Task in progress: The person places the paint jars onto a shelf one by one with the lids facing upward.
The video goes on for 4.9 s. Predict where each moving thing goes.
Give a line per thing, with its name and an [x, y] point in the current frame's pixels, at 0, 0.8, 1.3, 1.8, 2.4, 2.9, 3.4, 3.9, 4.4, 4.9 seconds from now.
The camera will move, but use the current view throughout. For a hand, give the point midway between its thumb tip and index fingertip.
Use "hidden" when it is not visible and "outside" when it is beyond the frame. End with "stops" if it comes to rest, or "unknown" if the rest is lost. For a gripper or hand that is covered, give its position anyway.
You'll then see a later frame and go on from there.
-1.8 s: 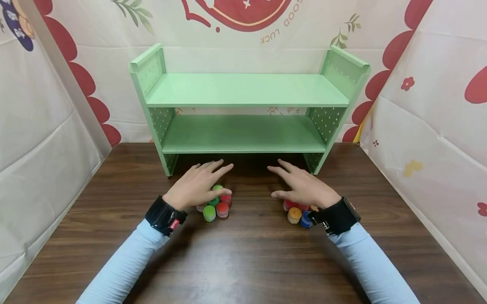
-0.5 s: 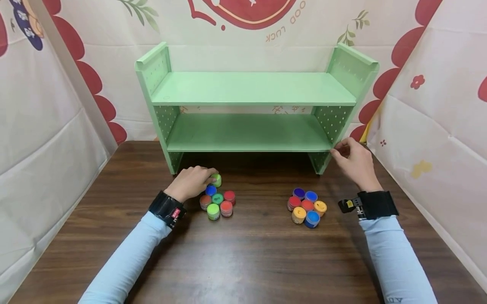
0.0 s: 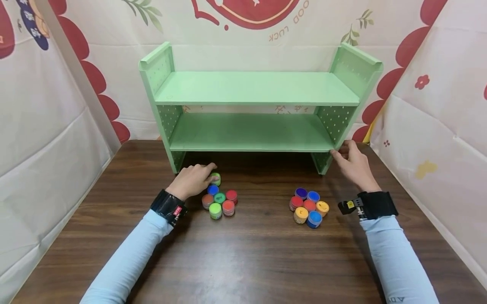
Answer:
lime green paint jar: [215, 179] [212, 173] [214, 162] [205, 130] [172, 88] stops
left hand: [225, 175] [222, 171] [224, 160] [212, 129] [179, 85] [180, 83] [180, 83] [179, 82] [188, 106] [226, 169]
right hand: [343, 147] [340, 147] [336, 151] stops

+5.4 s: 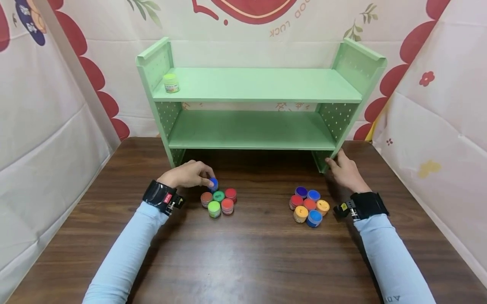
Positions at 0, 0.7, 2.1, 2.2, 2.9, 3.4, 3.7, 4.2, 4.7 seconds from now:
blue paint jar: [213, 184] [213, 177] [214, 173] [213, 170] [215, 140] [191, 89] [190, 84] stops
left hand: [222, 184] [225, 178] [225, 170] [225, 167] [223, 139] [199, 88] [197, 80] [199, 78] [201, 79]

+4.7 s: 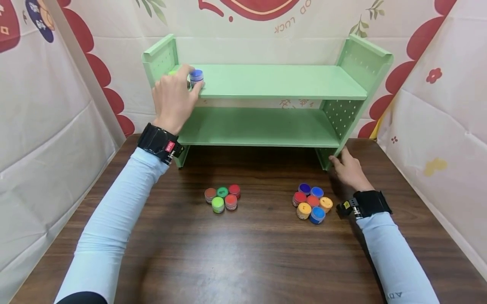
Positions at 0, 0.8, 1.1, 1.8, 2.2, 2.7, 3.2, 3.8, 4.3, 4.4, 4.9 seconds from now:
red paint jar: [235, 191] [235, 191] [235, 191] [235, 191] [236, 190] [232, 181] [232, 180] [233, 178] [234, 178] [234, 177] [236, 164]
left hand: [206, 76] [206, 100] [208, 112] [241, 177] [242, 189] [239, 178] [242, 175] [243, 178] [244, 175] [244, 175] [246, 163]

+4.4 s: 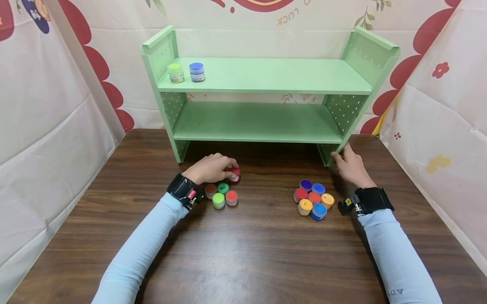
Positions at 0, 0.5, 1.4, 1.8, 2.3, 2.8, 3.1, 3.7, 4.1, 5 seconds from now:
red paint jar: [235, 174] [237, 160] [233, 118] [221, 77] [221, 74] stops
left hand: [245, 172] [247, 160] [242, 119] [230, 77] [230, 73] [231, 73] [230, 71] [229, 67] [219, 90] [222, 130]

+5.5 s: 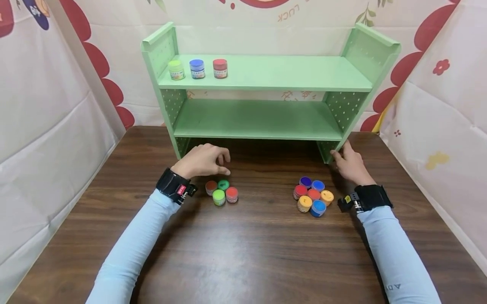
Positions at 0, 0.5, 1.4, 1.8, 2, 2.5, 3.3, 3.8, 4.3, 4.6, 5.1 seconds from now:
dark green paint jar: [224, 185] [224, 184] [226, 176] [226, 171] [226, 172] [227, 169] [228, 163] [232, 148] [237, 128] [240, 105] [241, 77]
left hand: [237, 167] [232, 182] [236, 174] [237, 172] [237, 173] [238, 168] [241, 163] [244, 146] [249, 126] [251, 103] [250, 76]

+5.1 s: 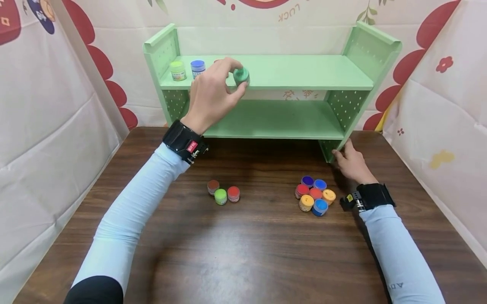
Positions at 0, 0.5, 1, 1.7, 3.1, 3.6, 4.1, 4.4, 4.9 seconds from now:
reddish brown paint jar: [213, 187] [213, 187] [213, 187] [213, 187] [213, 187] [213, 187] [213, 187] [213, 187] [222, 176]
left hand: [250, 76] [252, 72] [253, 70] [253, 67] [241, 140] [231, 175] [224, 182] [222, 184] [231, 172]

